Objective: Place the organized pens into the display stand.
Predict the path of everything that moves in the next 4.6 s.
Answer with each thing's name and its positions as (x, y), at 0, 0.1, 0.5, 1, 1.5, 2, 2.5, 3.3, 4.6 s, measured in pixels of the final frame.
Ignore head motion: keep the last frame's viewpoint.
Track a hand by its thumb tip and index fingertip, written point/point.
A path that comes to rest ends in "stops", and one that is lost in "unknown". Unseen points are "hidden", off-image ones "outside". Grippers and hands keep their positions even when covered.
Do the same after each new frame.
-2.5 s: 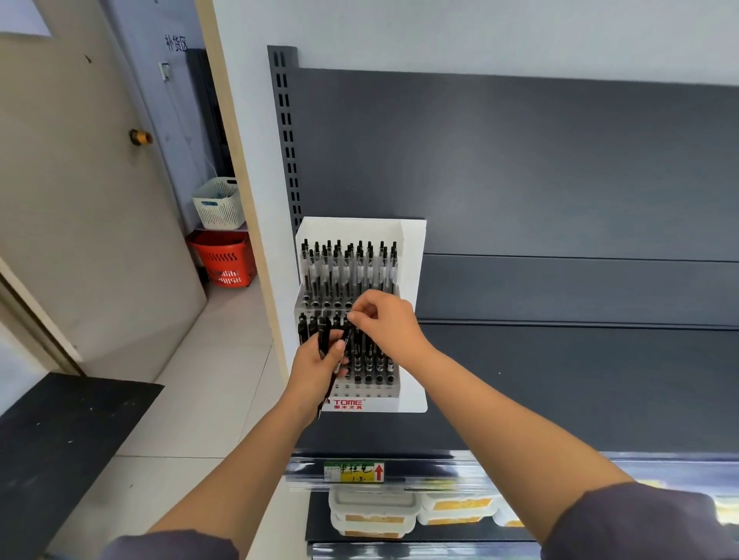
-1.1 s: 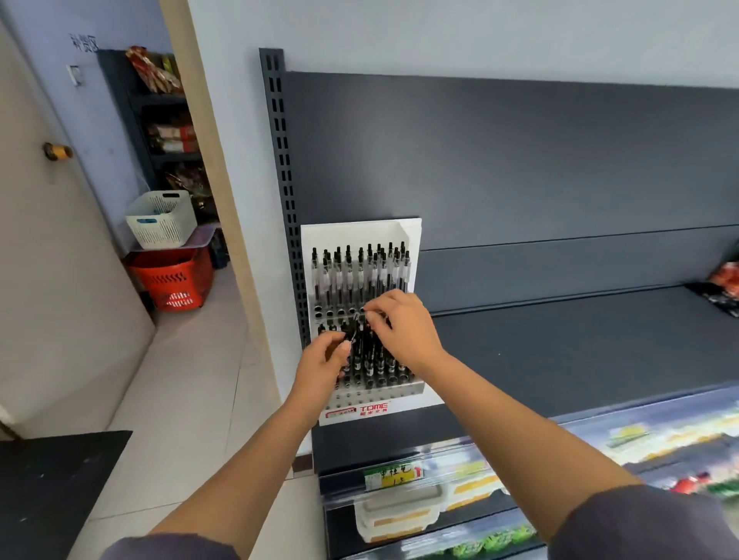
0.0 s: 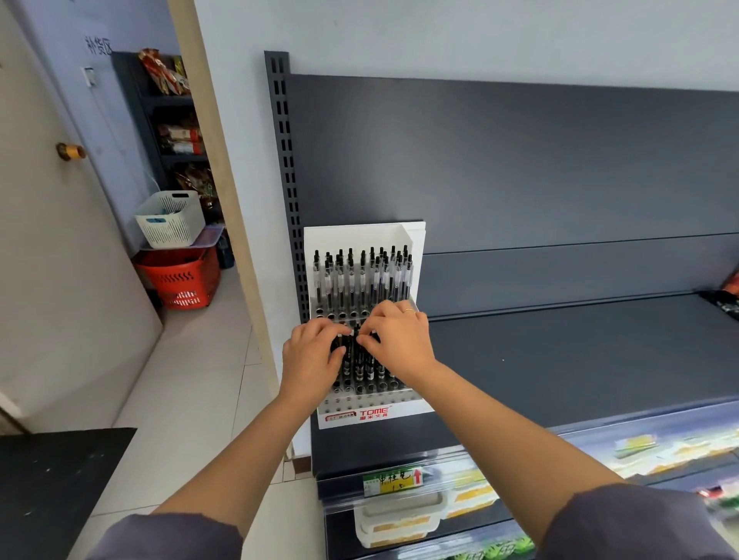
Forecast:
bunch of black pens: (723, 303) (723, 303) (723, 303) (723, 303) (723, 303) (723, 303) (723, 303) (735, 310) outside
left hand: (341, 344)/(349, 327) (340, 346)/(348, 328) (355, 330)/(362, 317) (577, 326)/(574, 322) outside outside outside/(738, 303) (699, 310)/(694, 296) outside
right hand: (357, 332)/(358, 329) (354, 334)/(357, 330) (365, 329)/(367, 320) (584, 329)/(575, 324) outside outside outside outside/(738, 305) outside

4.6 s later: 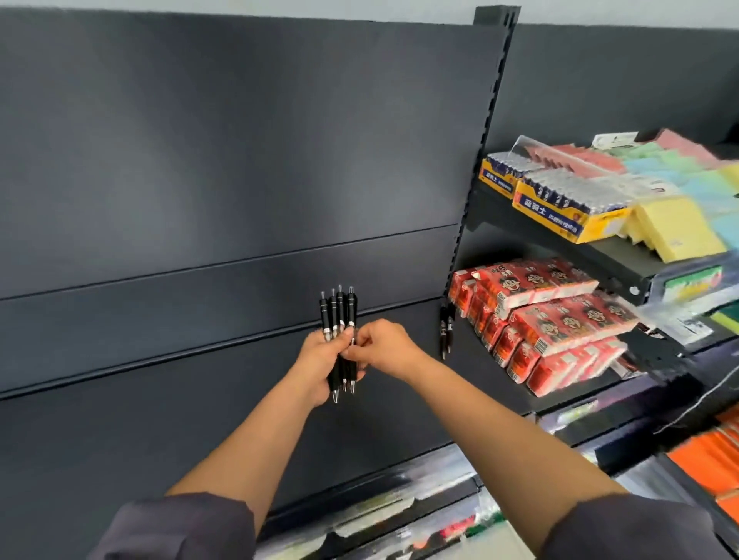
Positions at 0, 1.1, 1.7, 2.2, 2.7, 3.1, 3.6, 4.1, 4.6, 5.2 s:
bunch of black pens: (339, 341) outside outside outside outside outside outside outside outside outside
left hand: (354, 330)/(361, 339) outside outside outside outside outside outside outside outside outside
right hand: (341, 352)/(359, 361) outside outside outside outside outside outside outside outside outside

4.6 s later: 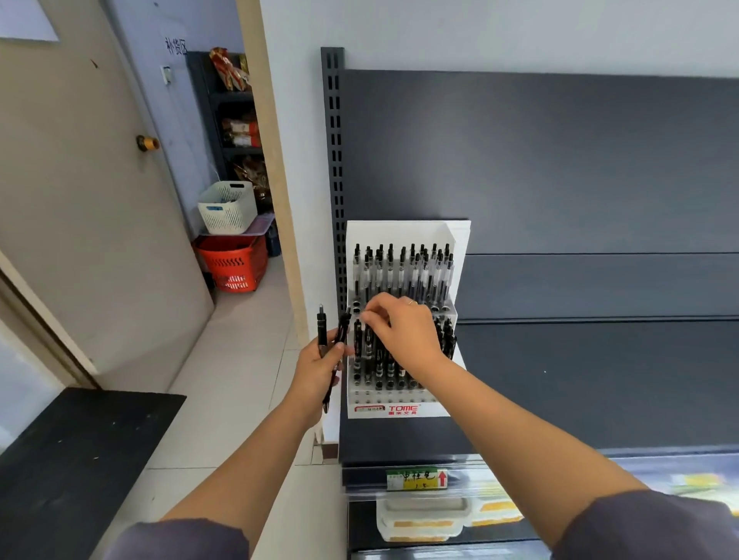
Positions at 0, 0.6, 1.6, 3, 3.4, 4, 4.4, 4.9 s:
bunch of black pens: (329, 352) (332, 355) (321, 356) (356, 346) hidden hidden hidden hidden
left hand: (341, 342)/(345, 327) (346, 343)/(348, 337) (341, 348)/(345, 348) (342, 338)/(352, 337) (342, 336)/(350, 334) (604, 354)/(612, 349) outside outside
right hand: (361, 310)/(364, 310) (366, 314)/(364, 310) (355, 327)/(359, 326) (361, 330)/(359, 330) (355, 337)/(356, 333) (657, 377)/(640, 365) outside outside

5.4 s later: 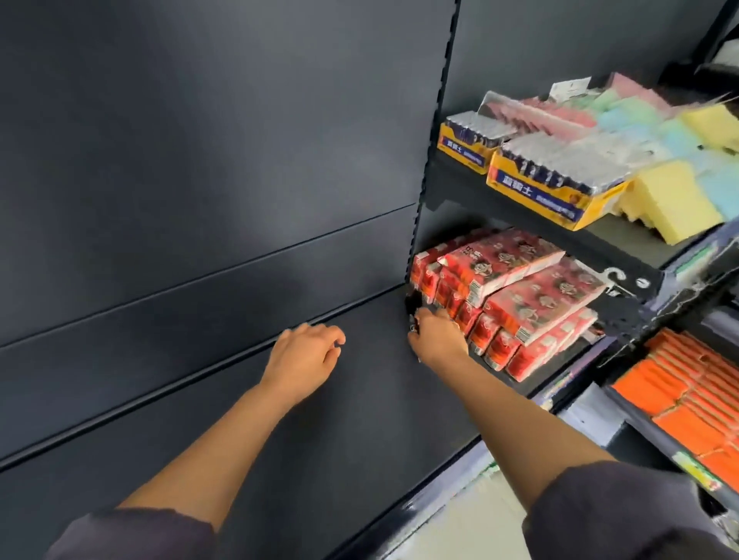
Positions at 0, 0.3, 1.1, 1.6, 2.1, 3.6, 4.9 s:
small bunch of black pens: (413, 312) (397, 307) (236, 393) outside hidden hidden hidden
left hand: (336, 340)/(343, 338) (336, 335)/(340, 330) (236, 371)/(251, 381) outside unknown
right hand: (415, 332)/(421, 316) (405, 336)/(412, 298) (228, 401)/(219, 416) outside unknown

